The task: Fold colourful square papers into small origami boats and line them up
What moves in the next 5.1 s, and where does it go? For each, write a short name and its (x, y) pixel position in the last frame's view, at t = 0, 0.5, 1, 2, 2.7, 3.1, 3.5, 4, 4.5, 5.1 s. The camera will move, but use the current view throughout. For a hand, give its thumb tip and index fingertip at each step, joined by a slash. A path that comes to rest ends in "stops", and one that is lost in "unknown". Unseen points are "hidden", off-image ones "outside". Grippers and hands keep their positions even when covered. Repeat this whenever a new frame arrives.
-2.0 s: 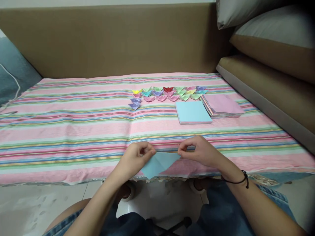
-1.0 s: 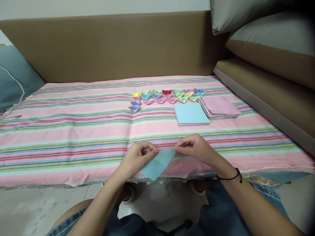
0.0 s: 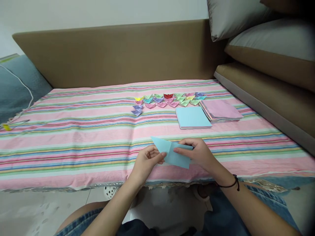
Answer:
light blue origami paper: (172, 153) (172, 145) (171, 147) (171, 147) (172, 159) (171, 161) (173, 159) (170, 153) stops
left hand: (167, 154)/(164, 155) (166, 152)/(169, 146) (167, 151)/(154, 147) (164, 149)/(162, 148) (167, 166)/(169, 165) (167, 160)/(173, 152) (167, 160)/(173, 152) (165, 156)/(170, 158) (167, 160)/(169, 161) (167, 160)/(175, 154)
right hand: (175, 149)/(177, 152) (185, 138)/(179, 130) (170, 151)/(169, 151) (176, 146)/(175, 150) (180, 184)/(171, 162) (180, 172)/(171, 164) (183, 167)/(178, 165) (180, 156)/(184, 161) stops

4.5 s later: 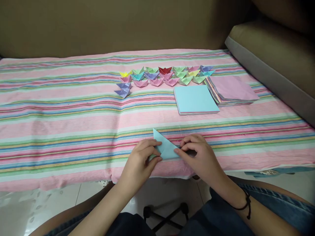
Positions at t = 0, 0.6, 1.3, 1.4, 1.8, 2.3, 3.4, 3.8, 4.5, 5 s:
left hand: (160, 156)/(163, 158) (160, 157)/(171, 150) (162, 156)/(171, 146) (162, 155)/(171, 146) (162, 153)/(173, 145) (163, 154)/(173, 145) (164, 154)/(173, 141) (161, 154)/(174, 142) (160, 155)/(172, 136) (180, 180)/(179, 159)
right hand: (176, 148)/(182, 156) (176, 148)/(182, 155) (177, 148)/(185, 154) (177, 148)/(185, 152) (178, 148)/(184, 148) (179, 151)/(186, 145) (169, 153)/(174, 149) (175, 153)/(179, 149) (173, 152)/(168, 148) (176, 149)/(168, 148)

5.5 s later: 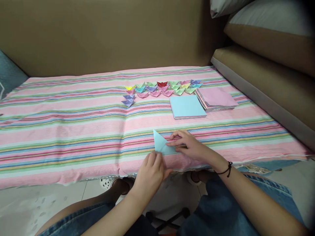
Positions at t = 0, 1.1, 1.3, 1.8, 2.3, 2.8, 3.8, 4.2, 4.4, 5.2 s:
light blue origami paper: (162, 145) (161, 159) (163, 162) (149, 144) (161, 142) (162, 138) (158, 136) (159, 136) (159, 136) (170, 141)
left hand: (169, 169)/(163, 159) (162, 146)/(160, 151) (168, 150)/(161, 155) (145, 134)/(143, 140) (153, 139)/(147, 135) (155, 139)/(154, 137) (162, 143)/(155, 136) (162, 143)/(155, 135) (163, 144)/(156, 135) (168, 151)/(164, 133)
right hand: (175, 148)/(165, 145) (166, 147)/(164, 150) (164, 149)/(164, 155) (179, 132)/(177, 135) (164, 140)/(161, 137) (168, 135)/(164, 135) (164, 138)/(161, 138) (163, 138)/(161, 136) (163, 138)/(161, 135) (165, 141)/(163, 134)

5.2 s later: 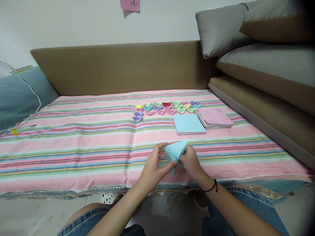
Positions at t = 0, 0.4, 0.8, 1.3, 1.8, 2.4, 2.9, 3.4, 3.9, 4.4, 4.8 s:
light blue origami paper: (175, 152) (180, 157) (181, 156) (168, 140) (167, 140) (165, 142) (167, 144) (166, 141) (165, 147) (165, 146) (167, 142)
left hand: (174, 160)/(169, 145) (167, 155)/(169, 152) (167, 155)/(168, 154) (161, 149)/(160, 149) (162, 149)/(160, 150) (164, 151)/(160, 150) (166, 152)/(162, 151) (165, 150)/(160, 149) (170, 156)/(164, 153) (170, 155)/(162, 148) (168, 154)/(157, 147)
right hand: (171, 152)/(169, 146) (173, 150)/(169, 146) (170, 152)/(168, 147) (177, 143)/(171, 145) (172, 148)/(173, 151) (170, 149)/(172, 150) (167, 154)/(175, 143) (171, 149)/(174, 140) (171, 153)/(170, 146) (171, 153)/(172, 146) (172, 150)/(174, 144)

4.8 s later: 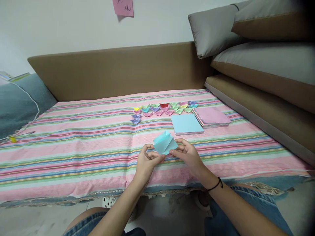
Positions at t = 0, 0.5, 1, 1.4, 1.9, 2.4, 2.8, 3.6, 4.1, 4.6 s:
light blue origami paper: (165, 144) (168, 148) (165, 146) (164, 151) (163, 152) (164, 153) (166, 155) (162, 150) (168, 154) (168, 158)
left hand: (166, 155)/(155, 149) (165, 159)/(162, 150) (164, 155)/(160, 161) (157, 149)/(155, 148) (155, 149)/(148, 144) (155, 150)/(148, 144) (162, 153)/(154, 145) (158, 153)/(158, 157) (170, 160)/(165, 162) (169, 160)/(161, 163)
right hand: (169, 151)/(172, 145) (171, 154)/(172, 151) (170, 153)/(171, 152) (168, 156)/(168, 154) (168, 154)/(168, 154) (168, 155)/(167, 154) (168, 156)/(167, 158) (176, 142)/(171, 150) (167, 154)/(171, 158) (172, 149)/(175, 155)

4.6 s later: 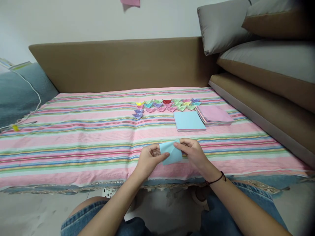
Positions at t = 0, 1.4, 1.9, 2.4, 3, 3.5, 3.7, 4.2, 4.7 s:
light blue origami paper: (171, 152) (166, 158) (171, 151) (166, 156) (171, 151) (168, 144) (163, 139) (166, 144) (165, 147)
left hand: (172, 153)/(163, 156) (167, 150)/(168, 152) (163, 148)/(162, 150) (168, 153)/(170, 155) (161, 148)/(163, 150) (165, 146)/(168, 153) (162, 144)/(162, 151) (169, 151)/(166, 146) (168, 151)/(158, 143)
right hand: (174, 143)/(177, 150) (171, 152)/(170, 152) (179, 146)/(179, 146) (174, 153)/(171, 154) (182, 147)/(181, 147) (176, 159)/(169, 160) (177, 150)/(183, 134) (172, 148)/(176, 140) (170, 151)/(173, 144)

